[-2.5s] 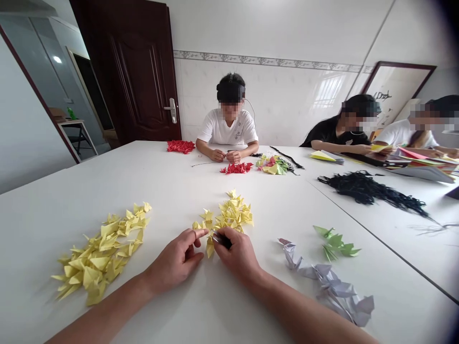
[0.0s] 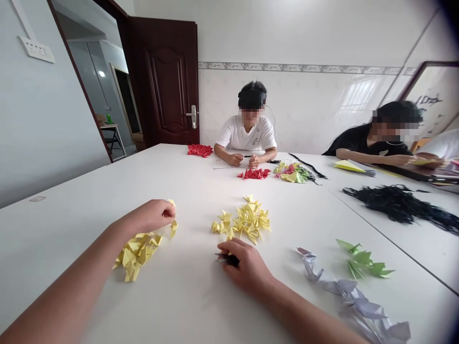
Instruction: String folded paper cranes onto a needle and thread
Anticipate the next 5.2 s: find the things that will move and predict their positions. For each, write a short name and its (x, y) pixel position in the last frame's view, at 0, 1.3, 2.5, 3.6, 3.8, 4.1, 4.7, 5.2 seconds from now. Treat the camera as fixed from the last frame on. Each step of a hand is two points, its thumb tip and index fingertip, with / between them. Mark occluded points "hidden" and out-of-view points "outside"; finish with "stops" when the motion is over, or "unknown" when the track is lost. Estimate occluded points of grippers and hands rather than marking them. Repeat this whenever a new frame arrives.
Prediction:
black thread snips: (229, 259) (235, 247) (237, 248) (234, 252) (230, 253) (230, 252) (225, 261) (227, 262)
yellow paper crane: (173, 226) (218, 232) (220, 234) (219, 237) (219, 235) (219, 229) (217, 228) (215, 228)
left hand: (173, 219)/(168, 223) (216, 231)/(214, 233) (216, 230)/(213, 234) (214, 232)/(212, 236) (215, 233)/(213, 237) (216, 235)/(215, 230) (215, 237)/(217, 227) (175, 211)/(182, 209)
right hand: (232, 265)/(217, 249) (224, 243)/(222, 247) (225, 242)/(227, 256) (223, 250)/(231, 263) (221, 253)/(227, 261) (219, 255)/(229, 262) (216, 267)/(222, 268) (218, 265)/(217, 266)

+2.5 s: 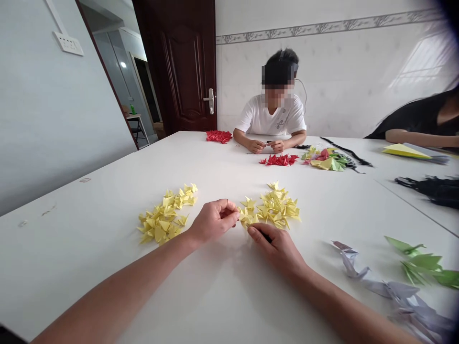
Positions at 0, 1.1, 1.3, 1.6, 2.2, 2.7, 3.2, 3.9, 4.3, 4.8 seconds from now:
black thread snips: (263, 234) (259, 239) (255, 239) (255, 238) (249, 246) (251, 247) (250, 247) (258, 241) (263, 236) (260, 241)
yellow paper crane: (245, 219) (243, 222) (243, 220) (243, 214) (241, 213) (238, 213) (238, 213) hidden hidden hidden
left hand: (240, 215)/(237, 218) (237, 217)/(236, 221) (239, 218)/(236, 222) (239, 220)/(238, 215) (238, 222)/(239, 212) (197, 194)/(204, 193) (185, 198)/(186, 204) (236, 225)/(237, 228) (240, 226)/(247, 222) (243, 229)/(253, 221)
right hand: (250, 228)/(251, 242) (247, 236)/(256, 249) (245, 238)/(251, 246) (243, 240)/(253, 247) (241, 251)/(246, 253) (242, 249)/(240, 250) (241, 248)/(241, 250) (247, 239)/(244, 242) (251, 232)/(250, 243) (250, 237)/(255, 251)

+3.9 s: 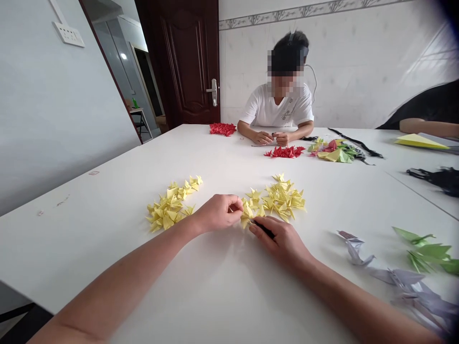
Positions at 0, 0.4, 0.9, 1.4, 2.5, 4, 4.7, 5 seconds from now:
yellow paper crane: (247, 215) (250, 218) (251, 222) (251, 223) (238, 211) hidden hidden hidden
left hand: (242, 214)/(244, 217) (246, 214)/(252, 211) (249, 217)/(259, 210) (248, 218)/(258, 213) (227, 201)/(234, 199) (242, 211)/(239, 211) (247, 220)/(244, 217) (246, 219)/(244, 218)
right hand: (253, 226)/(250, 230) (257, 220)/(256, 230) (256, 225)/(261, 238) (255, 224)/(260, 238) (251, 233)/(251, 234) (253, 229)/(251, 234) (254, 228)/(253, 236) (255, 228)/(259, 240)

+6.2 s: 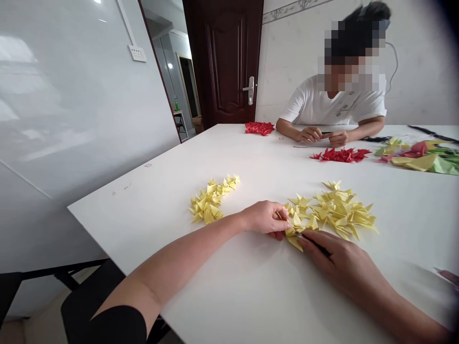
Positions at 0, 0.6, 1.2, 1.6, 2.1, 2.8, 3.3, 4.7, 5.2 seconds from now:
black thread snips: (318, 247) (319, 245) (318, 243) (317, 243) (327, 241) (327, 239) (323, 238) stops
yellow paper crane: (293, 229) (290, 221) (282, 213) (282, 213) hidden hidden hidden hidden hidden
yellow paper crane: hidden hidden hidden (235, 178) (295, 212) (308, 223) (306, 223) stops
left hand: (292, 227)/(289, 224) (293, 233)/(295, 218) (217, 201)/(222, 197) (242, 189)/(242, 188) (291, 215)/(305, 200) (299, 223)/(326, 213) (298, 222)/(323, 214) (298, 229)/(321, 218) (299, 229)/(317, 219)
right hand: (302, 241)/(299, 242) (302, 239)/(297, 240) (301, 240)/(297, 237) (303, 237)/(296, 236) (311, 235)/(305, 229) (313, 233)/(306, 227) (310, 231)/(301, 227) (309, 232)/(300, 229) (306, 232)/(298, 230)

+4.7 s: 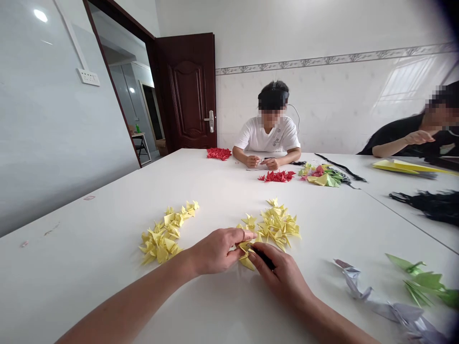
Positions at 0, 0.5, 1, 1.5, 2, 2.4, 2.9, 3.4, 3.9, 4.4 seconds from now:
black thread snips: (263, 257) (264, 257) (262, 259) (261, 263) (261, 263) (261, 263) (261, 261) (261, 263) (273, 251) (280, 252)
yellow paper crane: (246, 247) (247, 246) (233, 225) (226, 235) (226, 235) (226, 235) (226, 235) (226, 235) hidden hidden
yellow paper crane: hidden hidden hidden hidden (187, 213) (187, 214) (186, 213) (205, 209) (254, 251) (253, 248)
left hand: (243, 252)/(260, 238) (245, 251)/(257, 239) (233, 232)/(239, 218) (210, 218)/(214, 214) (182, 218)/(191, 211) (179, 222)/(186, 215) (179, 221)/(188, 214) (201, 207)/(202, 209) (246, 256)/(262, 257) (251, 254)/(260, 237)
right hand: (253, 253)/(248, 251) (252, 253)/(248, 252) (251, 256)/(247, 252) (248, 260)/(247, 257) (249, 260)/(247, 258) (249, 261)/(247, 258) (248, 261)/(247, 259) (248, 260)/(247, 258) (256, 247)/(256, 253) (260, 247)/(258, 255)

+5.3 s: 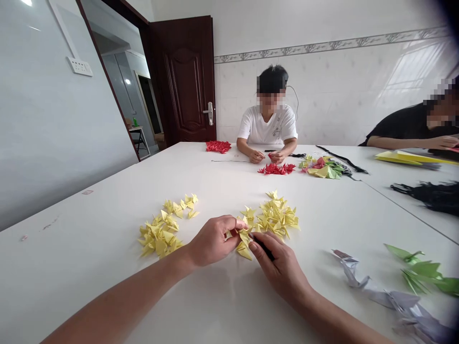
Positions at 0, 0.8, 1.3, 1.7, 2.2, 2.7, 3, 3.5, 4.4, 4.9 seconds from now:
black thread snips: (263, 247) (262, 246) (259, 251) (246, 272) stops
yellow paper crane: (244, 236) (244, 237) (234, 217) (227, 212) (226, 219) (229, 222) (229, 223) (231, 223) (225, 220) (225, 220)
left hand: (238, 235)/(249, 232) (239, 239)/(250, 236) (233, 223)/(236, 215) (228, 216)/(228, 208) (226, 218)/(226, 210) (228, 222)/(231, 216) (229, 224)/(232, 217) (229, 224)/(233, 219) (216, 207)/(220, 208) (177, 210)/(177, 211)
right hand: (253, 242)/(247, 240) (252, 242)/(258, 260) (248, 247)/(245, 252) (239, 277)/(234, 269) (236, 284)/(234, 276) (237, 282)/(234, 275) (237, 283)/(235, 276) (237, 284)/(239, 281) (239, 280)/(234, 278) (238, 279)/(231, 277)

